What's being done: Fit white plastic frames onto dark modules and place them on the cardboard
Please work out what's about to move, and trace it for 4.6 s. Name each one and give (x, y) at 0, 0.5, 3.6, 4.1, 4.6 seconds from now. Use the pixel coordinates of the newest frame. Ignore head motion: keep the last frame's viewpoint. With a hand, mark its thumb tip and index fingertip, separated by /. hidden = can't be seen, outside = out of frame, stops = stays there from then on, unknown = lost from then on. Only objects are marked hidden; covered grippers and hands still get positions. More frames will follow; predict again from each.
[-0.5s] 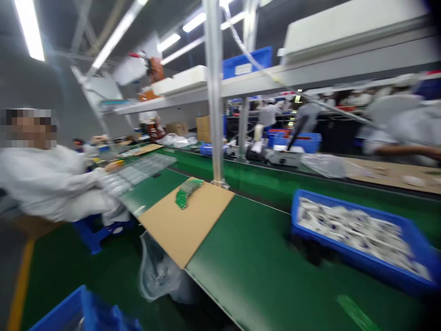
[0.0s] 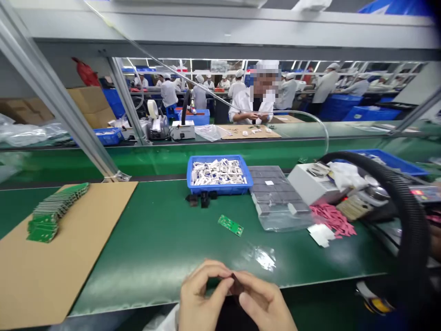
dark LCD module: (233, 277) (275, 262) (313, 272) (297, 265) (293, 268)
left hand: (229, 278)/(232, 280) (242, 253)/(244, 256) unknown
right hand: (239, 293)/(229, 275) (274, 268)/(272, 259) (308, 278)/(305, 266) (289, 273)/(289, 259) (291, 274)/(290, 259)

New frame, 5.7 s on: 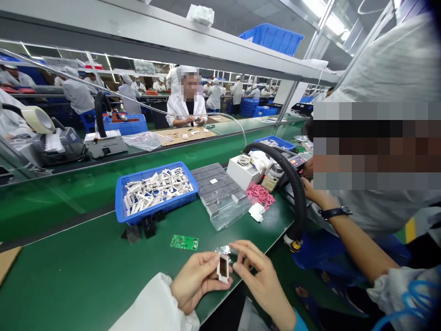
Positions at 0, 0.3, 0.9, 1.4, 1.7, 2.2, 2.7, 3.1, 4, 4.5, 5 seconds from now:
white plastic frame: (223, 268) (223, 267) (228, 272) (221, 273) (224, 280) (214, 266) (211, 267) (212, 267) (215, 266) (216, 257) (217, 258)
dark LCD module: (223, 268) (223, 266) (227, 270) (221, 272) (224, 280) (214, 265) (211, 266) (212, 266) hidden hidden hidden
white backlight sheet: hidden (257, 212) (232, 250) (227, 262) (233, 276) (224, 260) (224, 261) (239, 257) (218, 267) (216, 256) (216, 257)
left hand: (221, 253)/(230, 264) (219, 252)/(227, 257) (224, 261)/(233, 253) unknown
right hand: (234, 257)/(229, 245) (255, 217)/(258, 211) (238, 250)/(238, 249) (226, 288)/(231, 275) (229, 295)/(237, 289) (249, 251)/(247, 256) (226, 272)/(227, 250) (237, 268)/(244, 258) (223, 279)/(214, 268) (248, 225)/(244, 219) (269, 206)/(267, 203)

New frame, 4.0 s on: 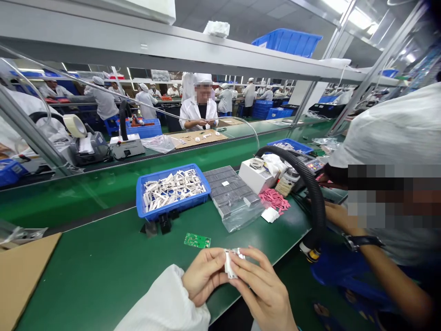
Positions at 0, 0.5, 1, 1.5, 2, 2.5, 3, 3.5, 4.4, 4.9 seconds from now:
white plastic frame: (229, 265) (229, 256) (230, 257) (229, 258) (230, 259) (229, 259) (231, 263) (228, 259) (230, 250) (238, 260)
dark LCD module: hidden hidden hidden hidden hidden hidden hidden hidden (230, 249) (237, 259)
white backlight sheet: (231, 266) (229, 256) (230, 256) (229, 257) (230, 259) (229, 259) (231, 263) (228, 258) hidden hidden
pink connector strip: hidden hidden hidden hidden (288, 208) (236, 249) (232, 252) hidden hidden hidden
left hand: (229, 252)/(239, 256) (226, 245)/(235, 249) (227, 246)/(236, 249) (226, 246)/(235, 250) (228, 248)/(234, 248) (226, 246)/(227, 250) (229, 250)/(230, 255) (225, 246)/(229, 247) (232, 255)/(228, 242) unknown
right hand: (236, 279)/(228, 266) (261, 229)/(256, 222) (284, 211)/(282, 207) (278, 207)/(281, 210) (283, 206)/(284, 208) (242, 251)/(244, 252) (238, 253)/(241, 256) (231, 270)/(232, 262) (264, 260)/(259, 279) (324, 265)/(311, 272)

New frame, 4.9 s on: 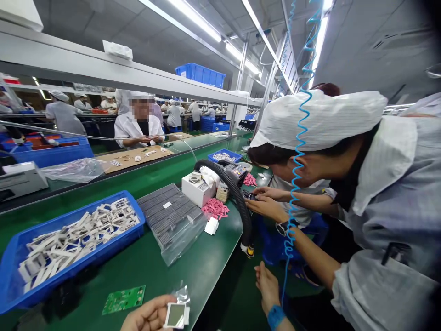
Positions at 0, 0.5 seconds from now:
white plastic frame: (172, 305) (183, 313)
dark LCD module: (171, 304) (182, 312)
right hand: (259, 258)/(255, 268) (224, 300)/(229, 321)

